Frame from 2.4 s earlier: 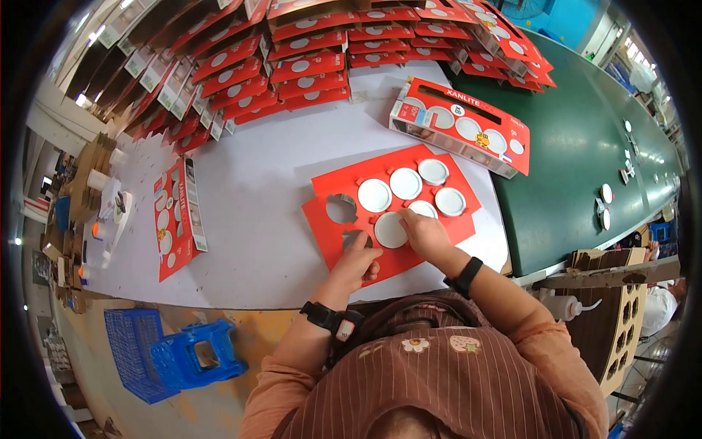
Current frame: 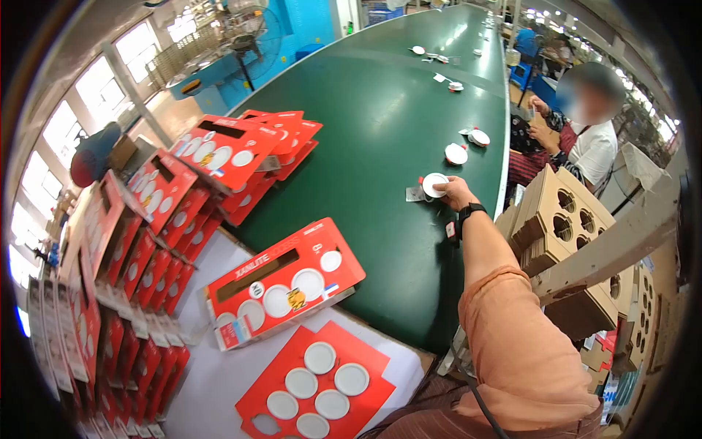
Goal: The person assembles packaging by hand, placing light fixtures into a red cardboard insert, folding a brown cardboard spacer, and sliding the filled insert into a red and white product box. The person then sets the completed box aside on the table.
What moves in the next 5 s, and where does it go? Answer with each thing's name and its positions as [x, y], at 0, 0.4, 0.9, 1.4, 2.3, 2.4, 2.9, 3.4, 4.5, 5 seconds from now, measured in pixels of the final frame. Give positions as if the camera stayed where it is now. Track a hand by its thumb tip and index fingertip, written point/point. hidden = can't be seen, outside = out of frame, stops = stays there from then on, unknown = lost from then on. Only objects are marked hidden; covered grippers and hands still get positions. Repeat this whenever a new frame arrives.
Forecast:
red cardboard insert: [315, 390] [315, 390] [315, 390] [311, 388] [333, 393] [333, 392] [338, 389] [335, 387] [312, 389] [312, 389]
round white light fixture: [435, 184] [303, 377] outside outside outside outside outside outside hidden [276, 436]
round white light fixture: [456, 155] [456, 155] [456, 155] [456, 155] [456, 155] [456, 155] [456, 155] [456, 155] hidden [351, 180]
round white light fixture: [313, 426] [313, 426] [313, 426] [313, 426] [347, 427] [347, 426] hidden hidden hidden [316, 426]
left hand: outside/[285, 437] [308, 428]/[279, 411] outside/[305, 424] [266, 432]/[268, 428] outside/[280, 436] outside/[282, 436] outside/[287, 434] outside/[290, 436] unknown
right hand: [432, 184]/[437, 178] [322, 340]/[305, 314] outside/[318, 428] [337, 420]/[334, 407] [302, 436]/[302, 421] [299, 436]/[298, 420] outside/[306, 435] outside/[304, 430] unknown

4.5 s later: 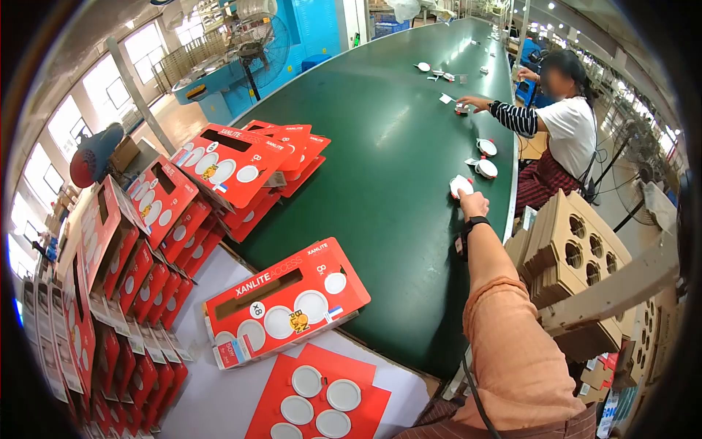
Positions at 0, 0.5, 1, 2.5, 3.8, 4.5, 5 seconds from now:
round white light fixture: hidden [362, 202] outside outside stops

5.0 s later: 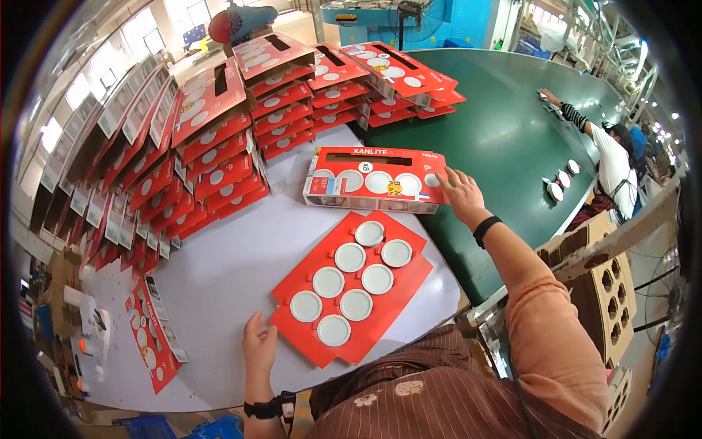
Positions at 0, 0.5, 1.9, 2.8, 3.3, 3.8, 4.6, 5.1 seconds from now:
red cardboard insert: [352, 288] [352, 288] [352, 288] [352, 288] [352, 288] [352, 288] [327, 320] [332, 306]
red and white product box: [376, 179] [366, 172] [406, 164] [395, 170] [396, 173] [374, 169] [365, 170] [365, 170]
round white light fixture: [306, 306] [306, 306] [306, 306] [306, 306] [306, 306] [306, 306] [293, 367] [315, 365]
round white light fixture: [333, 330] [333, 330] [333, 330] [333, 330] [333, 330] [333, 330] [329, 376] [354, 365]
round white light fixture: [355, 304] [355, 304] [355, 304] [355, 304] [355, 304] [355, 304] [337, 346] [351, 330]
left hand: [273, 328]/[259, 313] [354, 270]/[346, 246] [374, 183]/[384, 160] [361, 179]/[358, 179] [369, 176]/[367, 169] [330, 196]/[306, 179] [311, 276]/[301, 284] [306, 265]/[304, 268]
right hand: [453, 192]/[441, 173] [443, 178]/[435, 166] [424, 169]/[421, 160] [423, 203]/[417, 177] [438, 160]/[450, 137] [418, 185]/[429, 161] [366, 292]/[383, 280] [343, 255]/[342, 246]

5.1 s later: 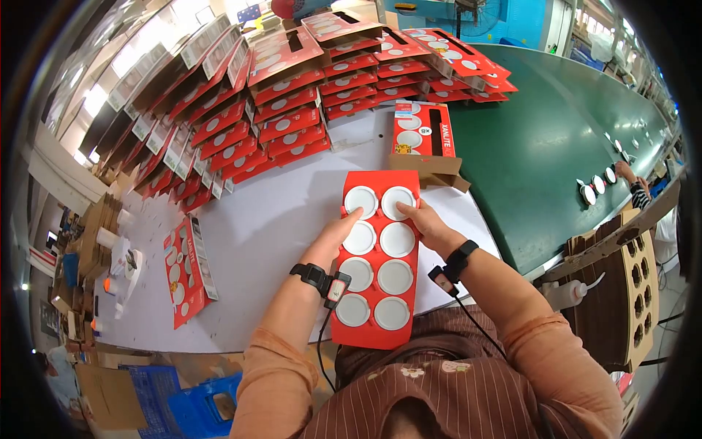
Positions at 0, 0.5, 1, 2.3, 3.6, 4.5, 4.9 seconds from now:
red cardboard insert: [377, 258] [384, 262] [404, 257] [420, 230] [424, 220] [428, 217] [427, 213]
round white light fixture: [352, 309] [359, 314] [372, 302] [402, 273] [405, 260] [411, 255] [413, 253]
round white light fixture: [392, 313] [398, 319] [411, 311] [440, 273] [442, 259] [447, 252] [447, 250]
round white light fixture: [395, 277] [401, 283] [420, 277] [439, 242] [441, 232] [443, 223] [444, 221]
left hand: [362, 208]/[356, 215] [375, 199]/[364, 207] [401, 204]/[390, 174] [400, 185]/[392, 193] [385, 190]/[382, 197] [398, 208]/[388, 216] [406, 245]/[394, 246]
right hand: [398, 203]/[397, 198] [412, 207]/[407, 206] [438, 210]/[451, 190] [442, 184]/[444, 181] [466, 187]/[463, 192] [457, 195]/[460, 211] [454, 236]/[465, 241]

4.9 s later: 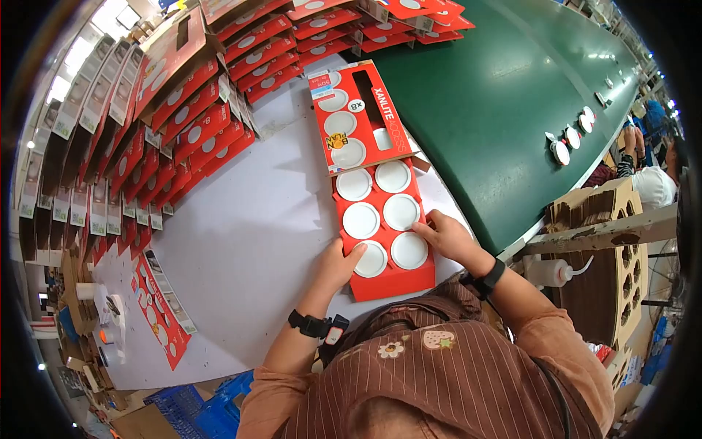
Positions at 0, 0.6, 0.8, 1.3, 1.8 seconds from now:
red and white product box: [359, 117] [359, 117] [359, 115] [368, 136] [376, 130]
left hand: [362, 246]/[349, 244] [339, 230]/[330, 227] [331, 200]/[319, 186] [344, 202]/[340, 200] [349, 190]/[349, 183]
right hand: [416, 227]/[430, 225] [434, 204]/[441, 192] [427, 172]/[425, 160] [435, 196]/[428, 191] [437, 198]/[428, 195]

